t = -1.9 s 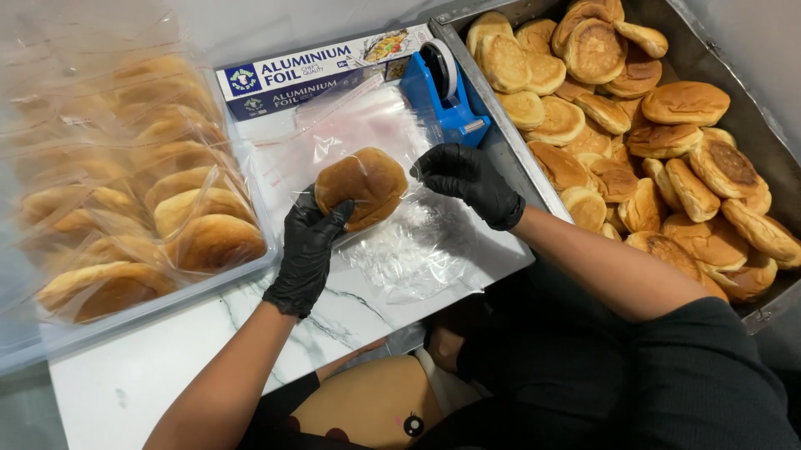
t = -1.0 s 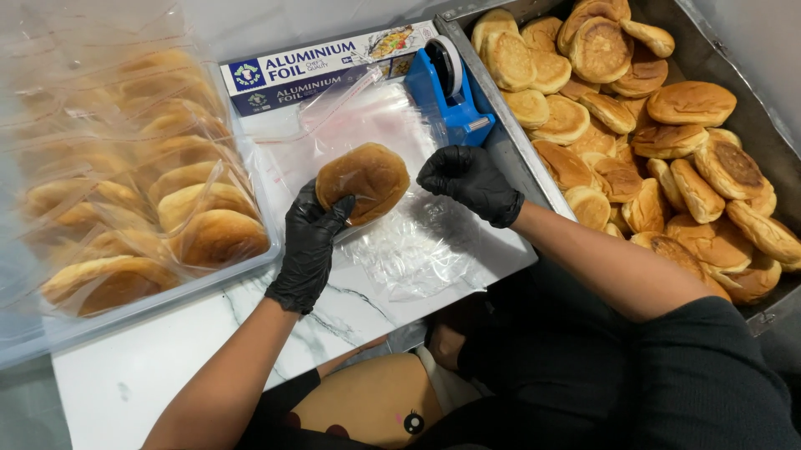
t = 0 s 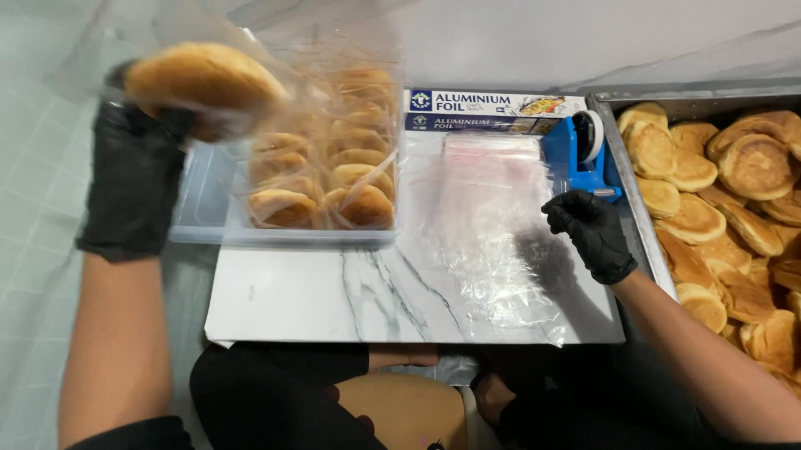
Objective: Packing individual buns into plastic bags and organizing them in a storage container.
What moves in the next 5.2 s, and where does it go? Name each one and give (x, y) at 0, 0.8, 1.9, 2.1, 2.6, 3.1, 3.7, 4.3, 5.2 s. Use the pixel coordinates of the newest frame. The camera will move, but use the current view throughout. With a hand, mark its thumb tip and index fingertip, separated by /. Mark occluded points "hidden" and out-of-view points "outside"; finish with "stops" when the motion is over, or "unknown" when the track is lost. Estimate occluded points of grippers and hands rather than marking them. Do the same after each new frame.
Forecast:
golden bun in clear bag: (206, 87) (222, 86) (223, 88) (228, 86) (237, 93) stops
left hand: (192, 104)/(160, 69) (228, 90)/(215, 79) (217, 114)/(230, 102) (203, 103)/(214, 87) (172, 155)/(171, 164) unknown
right hand: (553, 211)/(549, 205) (541, 212)/(539, 214) (530, 225)/(528, 220) (529, 226)/(527, 219) (522, 232)/(522, 227) (517, 241)/(515, 230) (498, 254)/(493, 239) (528, 213)/(536, 196) (513, 242)/(511, 216)

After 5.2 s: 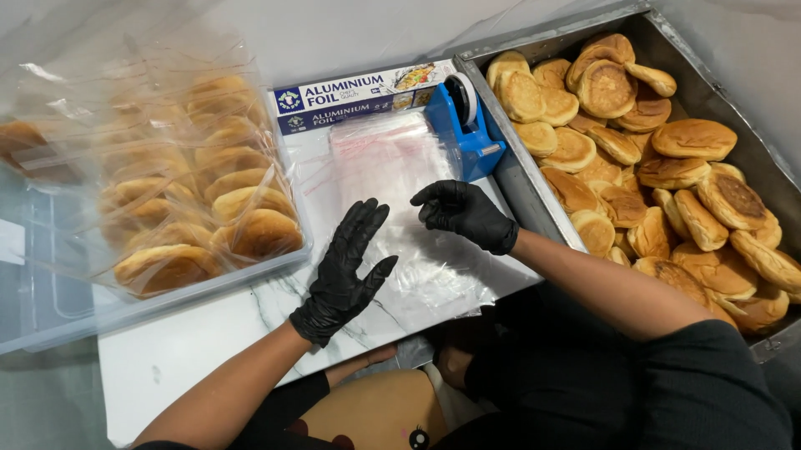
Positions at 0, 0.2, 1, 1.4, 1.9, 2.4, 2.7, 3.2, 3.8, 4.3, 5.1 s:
clear plastic bag: (419, 238) (417, 238) (412, 244) (413, 241) (416, 242) (412, 256) (397, 252) (403, 263) (415, 275) (411, 274) (414, 282)
left hand: (397, 259)/(390, 213) (400, 258)/(388, 216) (377, 243)/(374, 241) (386, 247)/(383, 233) (374, 236)/(372, 235) (410, 297)/(402, 237) (372, 255)/(329, 203) (384, 256)/(375, 221) (392, 259)/(393, 231) (380, 249)/(375, 245) (386, 251)/(382, 244)
right hand: (420, 223)/(411, 198) (413, 233)/(405, 211) (415, 226)/(416, 221) (420, 215)/(421, 222) (433, 195)/(430, 173) (405, 263)/(400, 208) (425, 237)/(408, 211) (424, 225)/(416, 197) (428, 209)/(426, 198) (413, 234)/(409, 202) (414, 229)/(413, 224)

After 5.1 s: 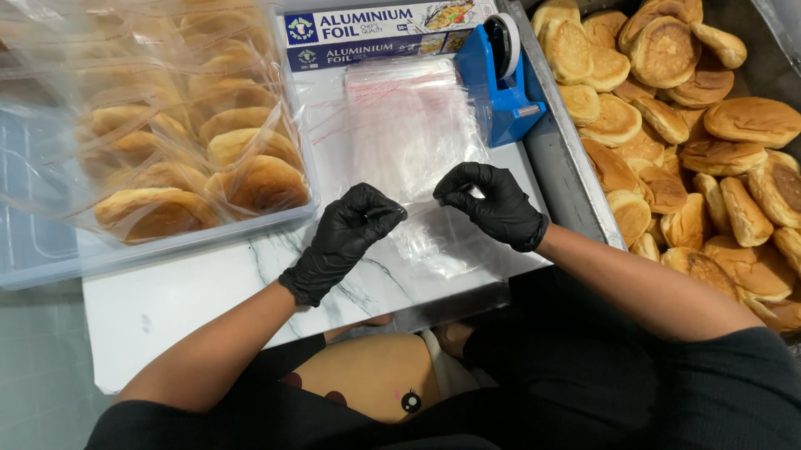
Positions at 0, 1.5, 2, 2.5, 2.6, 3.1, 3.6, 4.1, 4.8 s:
clear plastic bag: (438, 256) (437, 252) (430, 258) (427, 255) (427, 255) (420, 258) (427, 238) (434, 236) (437, 269)
left hand: (402, 216)/(398, 208) (394, 209)/(386, 212) (380, 194)/(382, 206) (388, 207)/(384, 209) (389, 208)/(385, 207) (383, 202)/(384, 206) (396, 211)/(381, 177) (338, 171)/(392, 182) (401, 223)/(399, 213)
right hand: (434, 193)/(433, 188) (441, 182)/(437, 173) (445, 197)/(438, 178) (443, 185)/(436, 176) (444, 189)/(434, 175) (441, 226)/(428, 204) (450, 176)/(448, 172) (465, 158)/(456, 166) (446, 201)/(442, 217)

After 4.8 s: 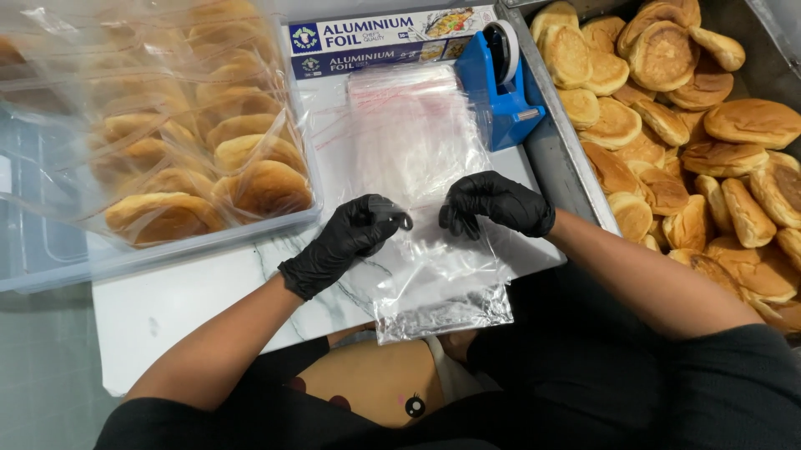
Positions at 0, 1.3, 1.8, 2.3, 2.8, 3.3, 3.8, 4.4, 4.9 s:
clear plastic bag: (438, 270) (440, 245) (448, 244) (445, 250) (442, 253) (438, 256) (432, 274) (428, 259) (420, 256)
golden creased bun: (567, 55) (555, 46) (586, 56) (603, 48) (567, 7) (428, 176) (434, 222) (426, 222) (417, 235)
left hand: (402, 226)/(400, 216) (395, 230)/(389, 223) (395, 222)/(397, 208) (392, 215)/(395, 203) (397, 223)/(404, 214) (404, 225)/(404, 220) (396, 214)/(394, 218) (388, 205)/(383, 212) (380, 200)/(374, 207)
right hand: (446, 203)/(443, 220) (539, 73)/(564, 20) (624, 46)/(625, 22) (607, 45)/(628, 29) (563, 46)/outside (431, 152)/(422, 115) (422, 187)/(390, 185) (419, 207)/(405, 172) (420, 212)/(401, 174)

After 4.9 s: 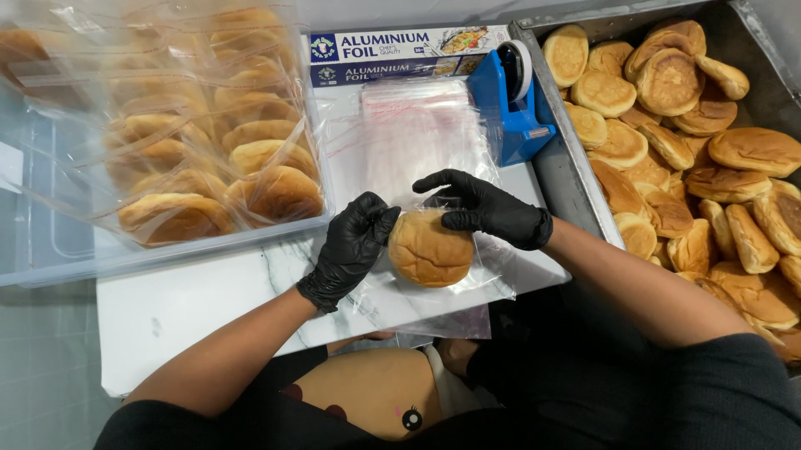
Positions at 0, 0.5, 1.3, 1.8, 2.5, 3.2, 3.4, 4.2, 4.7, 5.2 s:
clear plastic bag: (432, 269) (423, 274) (437, 217) (427, 212) (427, 207) (428, 212) (428, 220) (429, 228) (429, 222) (415, 195)
golden creased bun: (431, 247) (422, 264) (444, 191) (427, 207) (420, 202) (405, 213) (405, 222) (400, 232) (406, 229) (397, 213)
left hand: (394, 211)/(388, 217) (404, 220)/(396, 224) (397, 210)/(407, 186) (411, 213)/(410, 186) (404, 203)/(403, 186) (400, 204)/(397, 180) (403, 204)/(402, 175) (404, 225)/(411, 183) (406, 232)/(411, 207) (395, 213)/(396, 194)
right hand: (435, 225)/(417, 186) (419, 251)/(412, 228) (452, 156)/(454, 146) (484, 144)/(453, 146) (455, 204)/(459, 179) (463, 188)/(446, 184) (460, 202)/(451, 198) (443, 224)/(433, 204) (454, 209)/(447, 194) (490, 192)/(472, 180)

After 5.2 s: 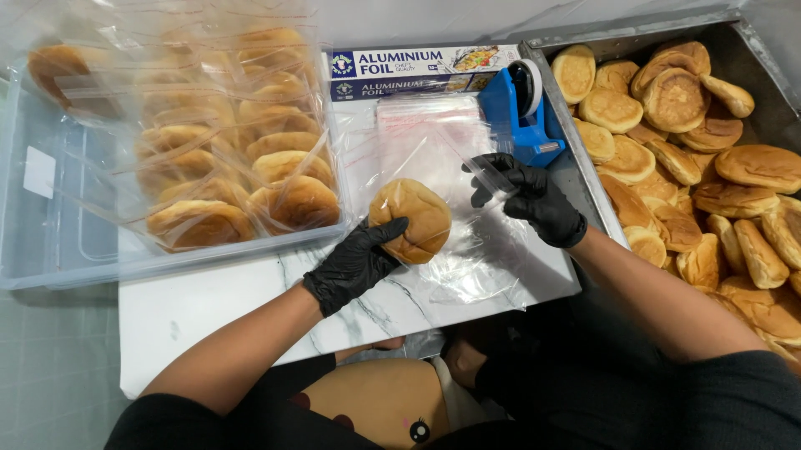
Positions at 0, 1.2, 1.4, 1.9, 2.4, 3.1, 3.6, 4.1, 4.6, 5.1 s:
clear plastic bag: (428, 204) (435, 190) (441, 191) (448, 198) (438, 210) (145, 109) outside (14, 84) (60, 79) (60, 90)
golden creased bun: (409, 221) (425, 212) (446, 215) (451, 223) (448, 231) (186, 127) outside (36, 109) (78, 98) (61, 112)
left hand: (408, 221)/(408, 203) (411, 212)/(413, 187) (407, 208)/(414, 176) (417, 229)/(418, 184) (442, 251)/(436, 216) (160, 170)/(131, 124) outside (29, 121)/outside (78, 99)/(28, 71) outside
right hand: (501, 202)/(483, 190) (471, 178)/(459, 178) (480, 172)/(471, 170) (481, 171)/(466, 172) (489, 176)/(481, 168) (531, 204)/(520, 193) (532, 200)/(526, 187) (531, 202)/(525, 187) stops

